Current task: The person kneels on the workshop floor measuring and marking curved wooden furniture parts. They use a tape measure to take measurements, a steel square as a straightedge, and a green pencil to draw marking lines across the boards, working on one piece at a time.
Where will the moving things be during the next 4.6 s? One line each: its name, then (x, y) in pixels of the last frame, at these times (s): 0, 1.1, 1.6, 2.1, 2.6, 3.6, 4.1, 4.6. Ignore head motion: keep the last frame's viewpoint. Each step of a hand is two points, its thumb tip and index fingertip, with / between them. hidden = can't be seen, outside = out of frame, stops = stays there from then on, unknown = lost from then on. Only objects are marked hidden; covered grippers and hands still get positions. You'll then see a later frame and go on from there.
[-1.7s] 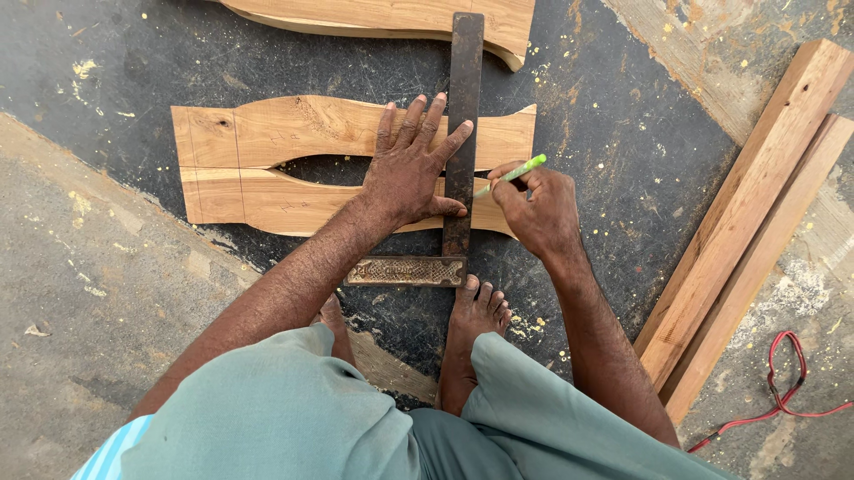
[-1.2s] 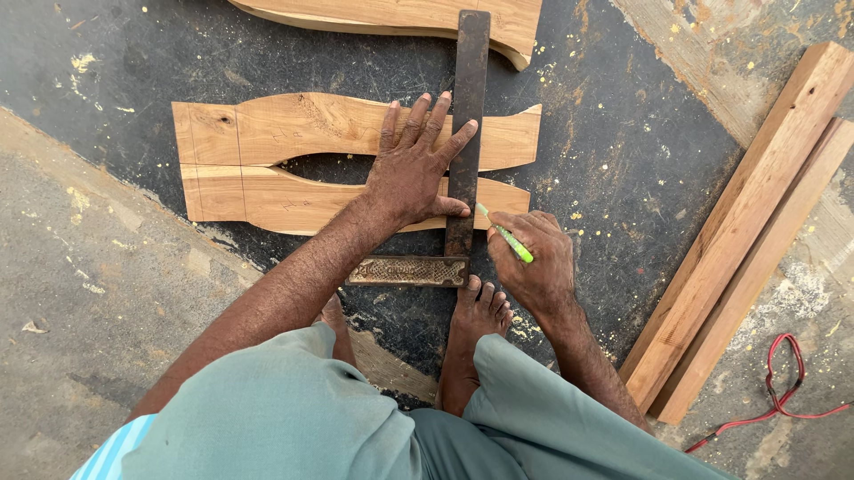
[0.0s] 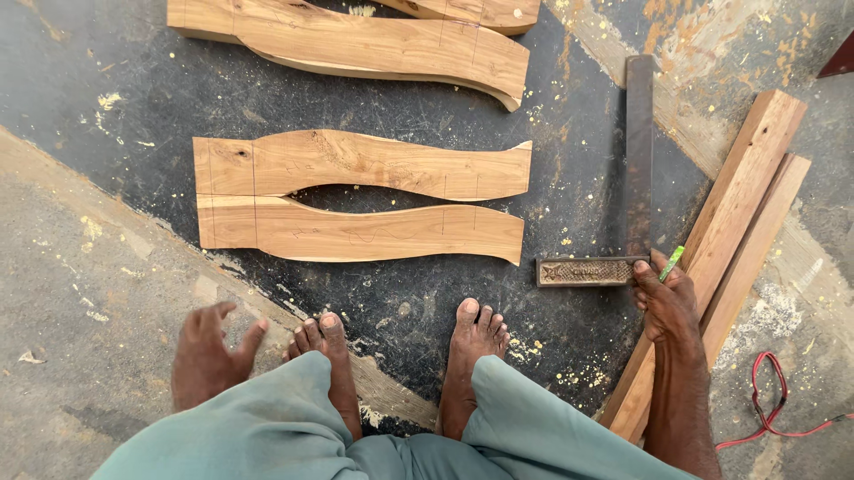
steel try square: (639, 180) (635, 151) (637, 33) stops
green pencil: (670, 264) (660, 214) (532, 117) (255, 67) (224, 62) (529, 209) (532, 192) (641, 52)
blue tape measure: hidden (235, 364) (177, 324) (274, 232) (267, 232) (460, 253) (480, 270) (469, 283)
left hand: (261, 328)/(228, 312) (236, 348)/(248, 334) (213, 308)/(217, 289) (259, 189)/(256, 190) (263, 189)/(245, 187) (482, 247)/(419, 191) (491, 259)/(471, 234) (477, 271)/(473, 280)
right hand: (637, 259)/(632, 255) (639, 192)/(634, 217) (493, 118)/(485, 129) (254, 85)/(241, 68) (223, 66)/(212, 64) (505, 243)/(498, 234) (512, 231)/(521, 219) (594, 78)/(594, 71)

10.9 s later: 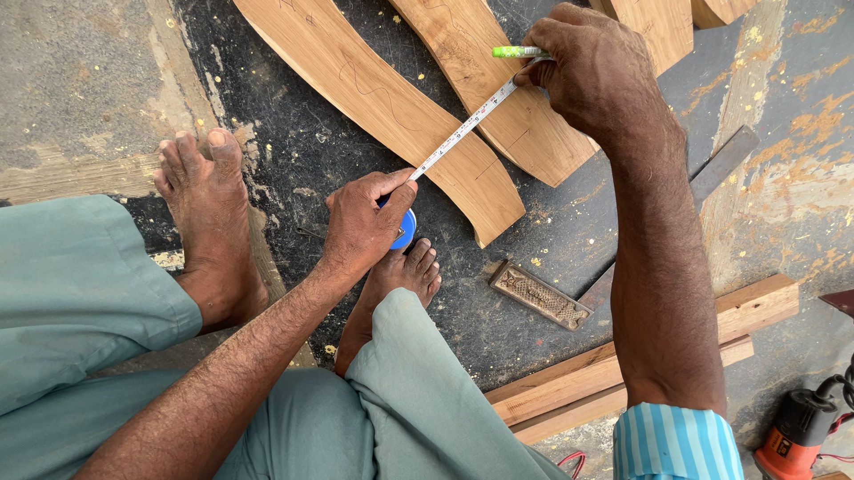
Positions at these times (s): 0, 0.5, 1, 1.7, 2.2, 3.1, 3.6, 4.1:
green pencil: (520, 52) (533, 63) (539, 82) stops
blue tape measure: (402, 228) (416, 238) (430, 246) (437, 243) stops
left hand: (413, 188)/(411, 175) (426, 196)/(424, 191) (443, 205)/(439, 197) (447, 201)/(436, 234) stops
right hand: (525, 67)/(532, 51) (534, 84)/(545, 64) (547, 97)/(552, 77) (544, 96)/(550, 73) (544, 102)/(549, 78) (539, 108)/(548, 81) (540, 107)/(548, 82) (545, 102)/(550, 78)

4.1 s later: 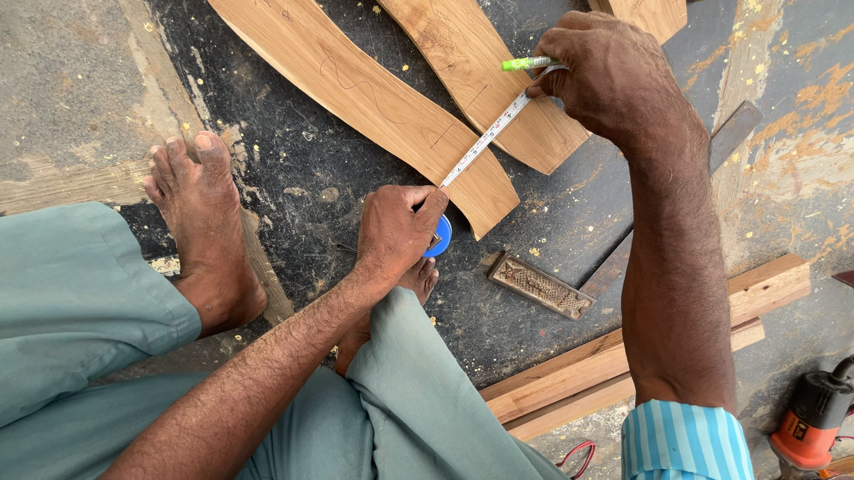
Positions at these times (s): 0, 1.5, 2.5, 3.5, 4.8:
green pencil: (530, 63) (528, 68) (529, 70) (631, 119) (568, 141)
right hand: (539, 83)/(543, 57) (535, 89)/(540, 59) (540, 86)/(539, 62) (568, 139)/(582, 131) (521, 154)/(512, 142)

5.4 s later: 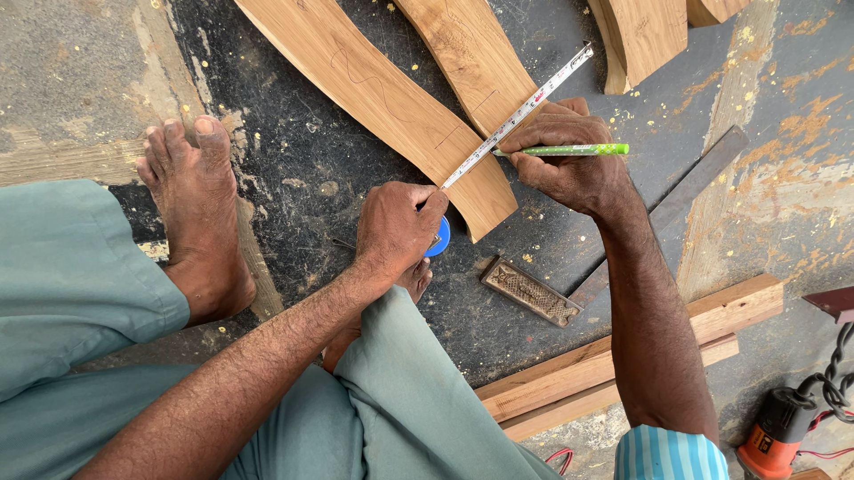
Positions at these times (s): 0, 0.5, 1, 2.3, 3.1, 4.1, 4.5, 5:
steel try square: (660, 217) (660, 217) (660, 217) (660, 217) (641, 260) (460, 220) (463, 216) (468, 213)
green pencil: (563, 151) (573, 143) (571, 141) (675, 148) (610, 327) (511, 294) (518, 289) (530, 281)
blue tape measure: (435, 237) (435, 236) (434, 236) hidden (96, 131) stops
right hand: (520, 160)/(510, 149) (525, 153)/(517, 142) (524, 154)/(513, 140) (634, 134)/(613, 122) (577, 310)/(616, 303) (476, 294)/(506, 265) (483, 292)/(510, 261) (493, 285)/(519, 255)

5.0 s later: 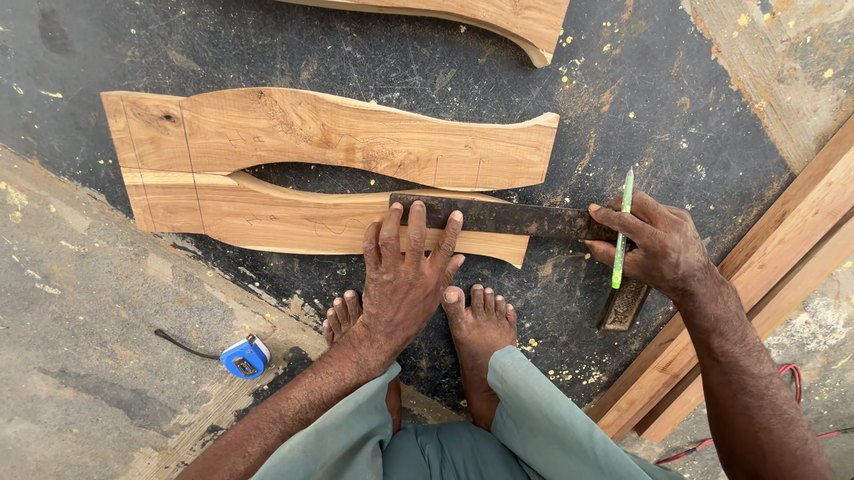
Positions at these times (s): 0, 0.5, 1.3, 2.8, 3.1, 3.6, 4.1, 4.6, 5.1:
green pencil: (623, 229) (624, 228) (623, 226) (624, 226) (624, 224) (635, 217) stops
left hand: (460, 261)/(454, 217) (445, 260)/(455, 217) (441, 252)/(456, 218) (442, 254)/(456, 216) (443, 252)/(456, 214) (457, 251)/(464, 207) stops
right hand: (589, 253)/(595, 212) (591, 252)/(593, 210) (590, 250)/(593, 209) (590, 250)/(595, 209) (592, 249)/(597, 207) (600, 242)/(605, 198) stops

